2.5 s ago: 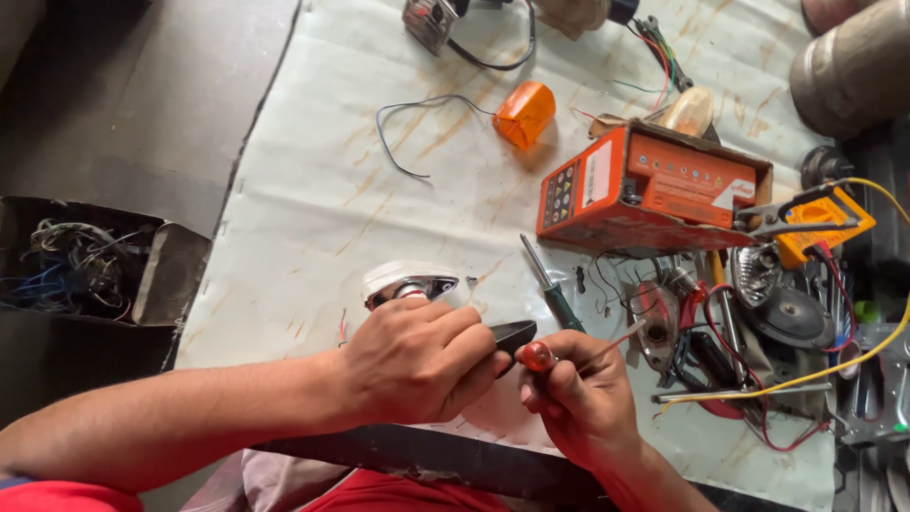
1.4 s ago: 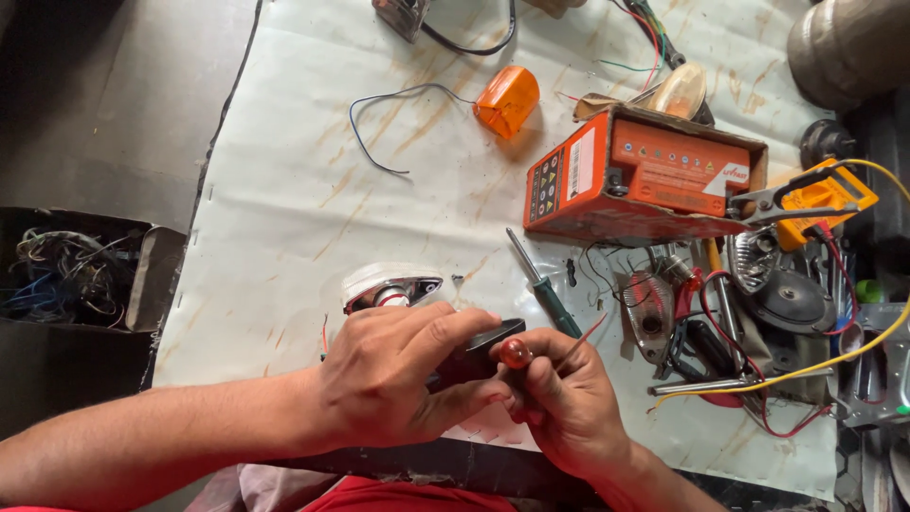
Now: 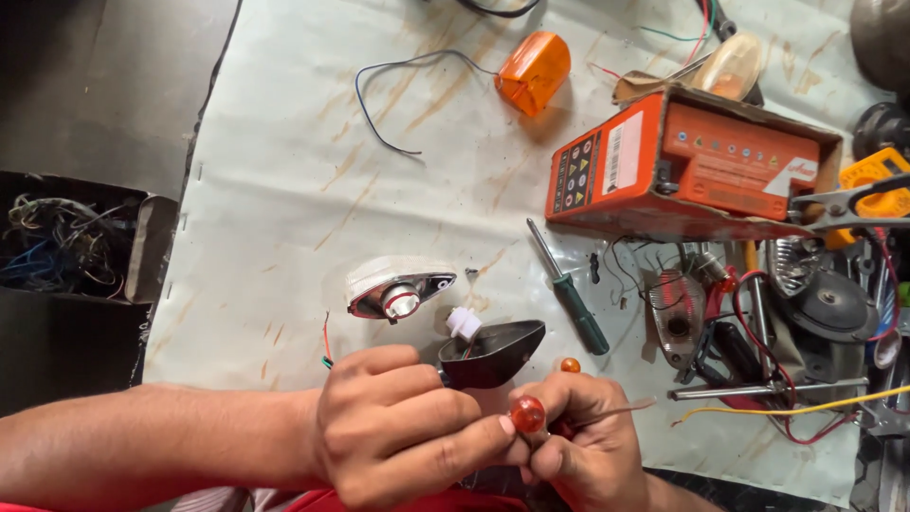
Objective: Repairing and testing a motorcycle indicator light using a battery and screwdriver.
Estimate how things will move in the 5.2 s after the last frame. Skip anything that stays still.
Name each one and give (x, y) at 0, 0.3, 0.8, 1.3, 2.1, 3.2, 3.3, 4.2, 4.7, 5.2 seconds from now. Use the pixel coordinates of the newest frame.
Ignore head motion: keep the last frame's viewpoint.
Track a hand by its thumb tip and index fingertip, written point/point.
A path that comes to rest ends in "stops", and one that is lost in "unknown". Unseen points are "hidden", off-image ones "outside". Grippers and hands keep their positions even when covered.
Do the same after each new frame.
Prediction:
amber bulb: (528, 415) (524, 417) (519, 413) (517, 409) (473, 373) (671, 206) (675, 208) (681, 196) stops
red-handled screwdriver: (583, 420) (579, 425) (575, 427) (575, 427) (544, 325) (540, 368) stops
yellow test wire: (810, 408) (810, 408) (810, 408) (810, 408) (810, 408) outside outside outside outside outside
left hand: (509, 453)/(507, 420) (486, 441)/(500, 416) (480, 433)/(490, 411) (482, 427)/(491, 399) (466, 383)/(484, 351) (650, 218)/(679, 192) (649, 224)/(689, 201) (667, 211)/(684, 183) stops
right hand: (553, 455)/(528, 430) (548, 453)/(518, 435) (542, 449)/(520, 439) (542, 443)/(516, 435) (562, 360)/(567, 329) (770, 483)/(751, 436) (777, 467)/(774, 424) (771, 238)/(782, 214) (748, 240)/(767, 202) (749, 239)/(764, 203)

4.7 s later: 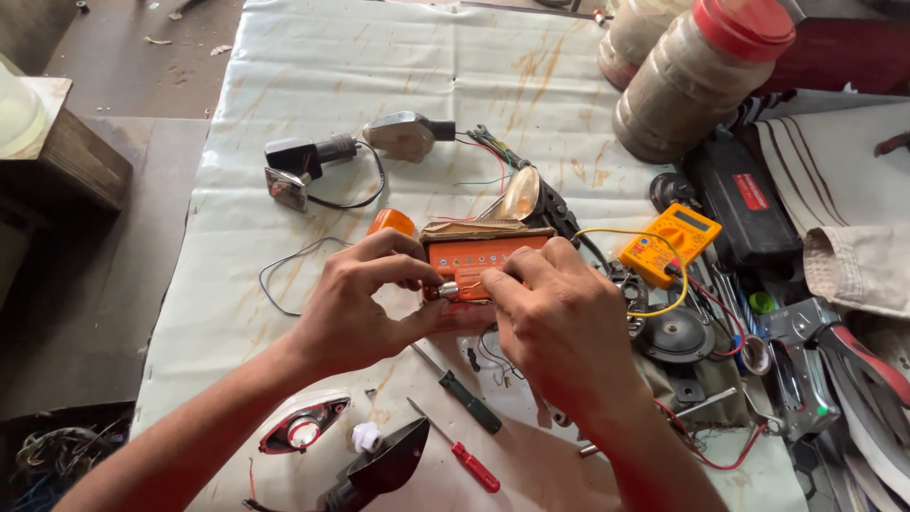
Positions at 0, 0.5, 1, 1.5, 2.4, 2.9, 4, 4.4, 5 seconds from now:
amber bulb: (442, 290) (439, 291) (439, 287) (441, 294) (442, 294) (441, 377) (653, 362) hidden hidden
yellow test wire: (677, 263) (675, 263) (682, 267) (677, 272) (672, 271) hidden (850, 312) (592, 395) (657, 296)
left hand: (439, 302)/(439, 283) (437, 303)/(437, 284) (440, 305)/(432, 282) (444, 309)/(430, 297) (445, 305)/(429, 298) (439, 397)/(447, 374) (631, 384)/(646, 360) (365, 391)/(368, 372) (291, 397)/(272, 371)
right hand: (500, 305)/(491, 278) (496, 304)/(487, 280) (508, 294)/(502, 276) (501, 314)/(485, 272) (494, 303)/(482, 274) (612, 252)/(621, 254) outside (605, 418)/(603, 392) (474, 468)/(472, 441)

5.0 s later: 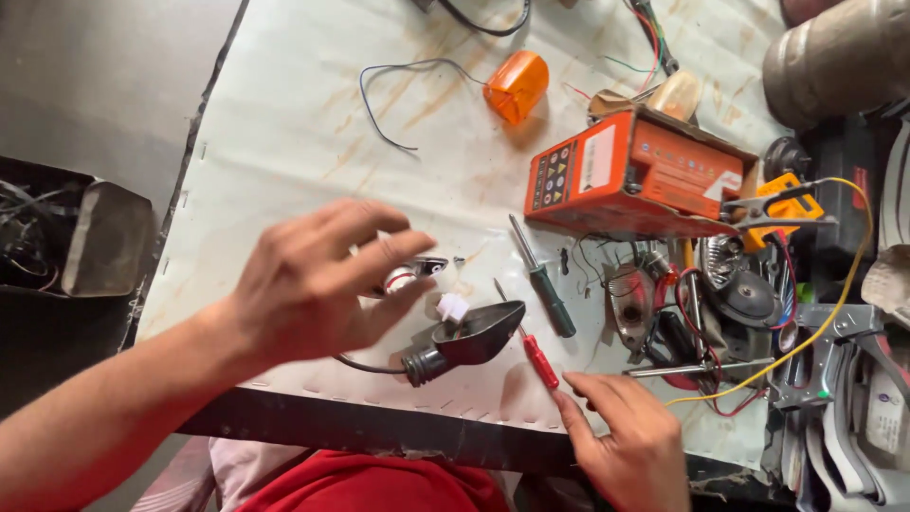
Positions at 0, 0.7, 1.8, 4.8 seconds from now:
left hand: (430, 281)/(422, 244) (423, 276)/(416, 239) (295, 253)/(274, 226) unknown
right hand: (561, 396)/(570, 373) (567, 386)/(592, 376) (559, 412)/(570, 402) (589, 506)/(587, 507)

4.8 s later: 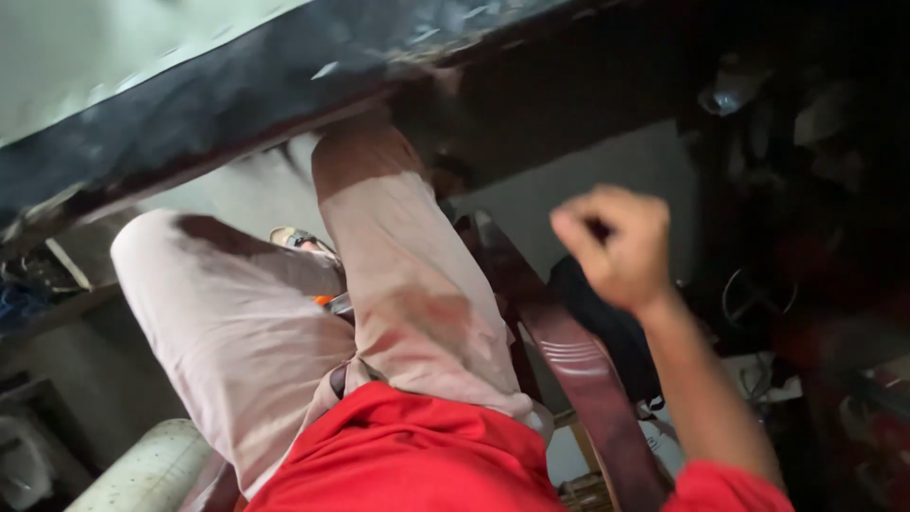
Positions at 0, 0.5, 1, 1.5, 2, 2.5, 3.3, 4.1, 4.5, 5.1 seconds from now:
right hand: (556, 221)/(561, 225) (512, 347)/(533, 312) (507, 347)/(526, 314) (513, 337)/(536, 303) (514, 318)/(533, 290) (242, 208)/(266, 208) (204, 219)/(221, 222) outside outside outside

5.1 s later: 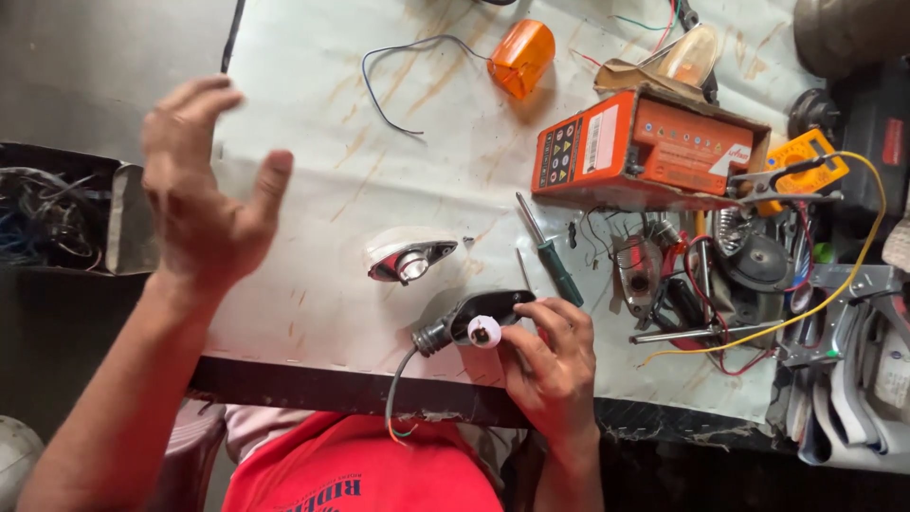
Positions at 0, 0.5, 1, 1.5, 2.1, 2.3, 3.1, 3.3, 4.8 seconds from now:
black indicator housing with white socket: (481, 317) (486, 316) (495, 315) (492, 312) (458, 350) (441, 345) (438, 350) (438, 349) (429, 333)
red-handled screwdriver: (523, 270) (523, 270) (523, 270) (523, 270) (543, 320) (526, 324) (520, 324) (533, 327) (533, 327)
tarnished oval reflector: (638, 276) (638, 276) (638, 276) (638, 276) (638, 276) (638, 276) (638, 276) (638, 276) (712, 295)
left hand: (290, 153)/(232, 107) (464, 374)/(459, 326) (475, 373)/(506, 338) (481, 361)/(505, 341) (444, 379)/(452, 362) (434, 373)/(435, 350) (433, 372)/(433, 345) (432, 371)/(435, 345) (430, 357)/(426, 313)
right hand: (505, 339)/(507, 328) (483, 344)/(511, 327) (491, 368)/(505, 353) (681, 368)/(700, 360) (537, 340)/(556, 325) (532, 341)/(544, 327) (525, 343)/(540, 327) (579, 338)/(614, 322) (716, 299)/(725, 299)

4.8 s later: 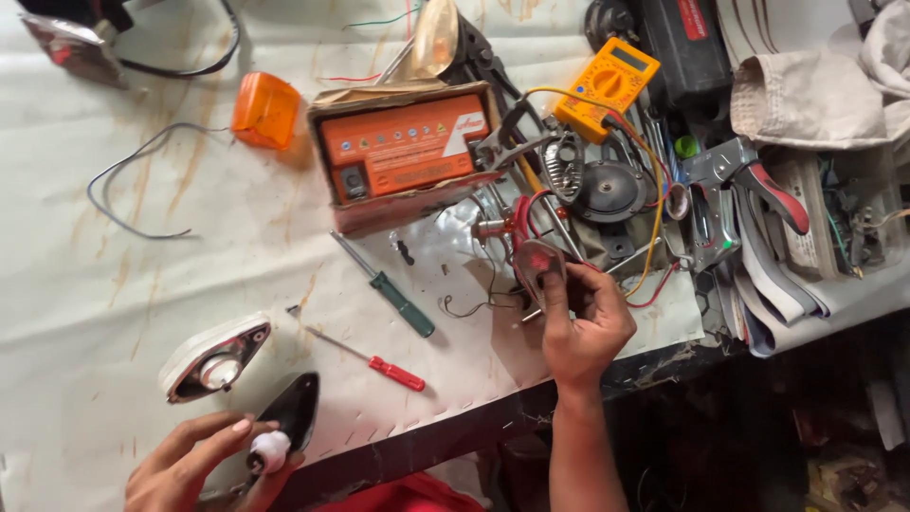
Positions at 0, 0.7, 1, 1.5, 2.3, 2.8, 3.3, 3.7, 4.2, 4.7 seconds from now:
black indicator housing with white socket: (287, 420) (282, 414) (314, 384) (325, 368) (341, 341) (297, 417) (314, 374) (306, 373) (302, 364) (296, 356)
tarnished oval reflector: (540, 273) (509, 287) stops
amber bulb: (512, 225) (512, 225) (525, 233) (462, 313) (440, 315) (416, 328) (404, 356) (400, 351) (390, 368) (390, 364)
metal bulb socket with thin wires: (488, 229) (488, 229) (496, 231) (425, 317) (419, 321) (388, 270) (404, 269) stops
left hand: (287, 447)/(243, 415) (291, 445)/(258, 439) (316, 423)/(292, 398) (394, 361)/(385, 308) (377, 342)/(369, 308) (358, 336)/(336, 283) (323, 427)/(324, 373) (312, 409)/(309, 371) (313, 403)/(299, 366) (309, 395)/(290, 361)
right hand: (554, 272)/(568, 266) (536, 268)/(541, 260) (505, 251)/(503, 230) (430, 347)/(439, 302) (419, 332)/(420, 297) (404, 349)/(398, 322) (396, 374)/(379, 349) (382, 373)/(366, 349) (366, 383)/(357, 355) (366, 373)/(353, 367)

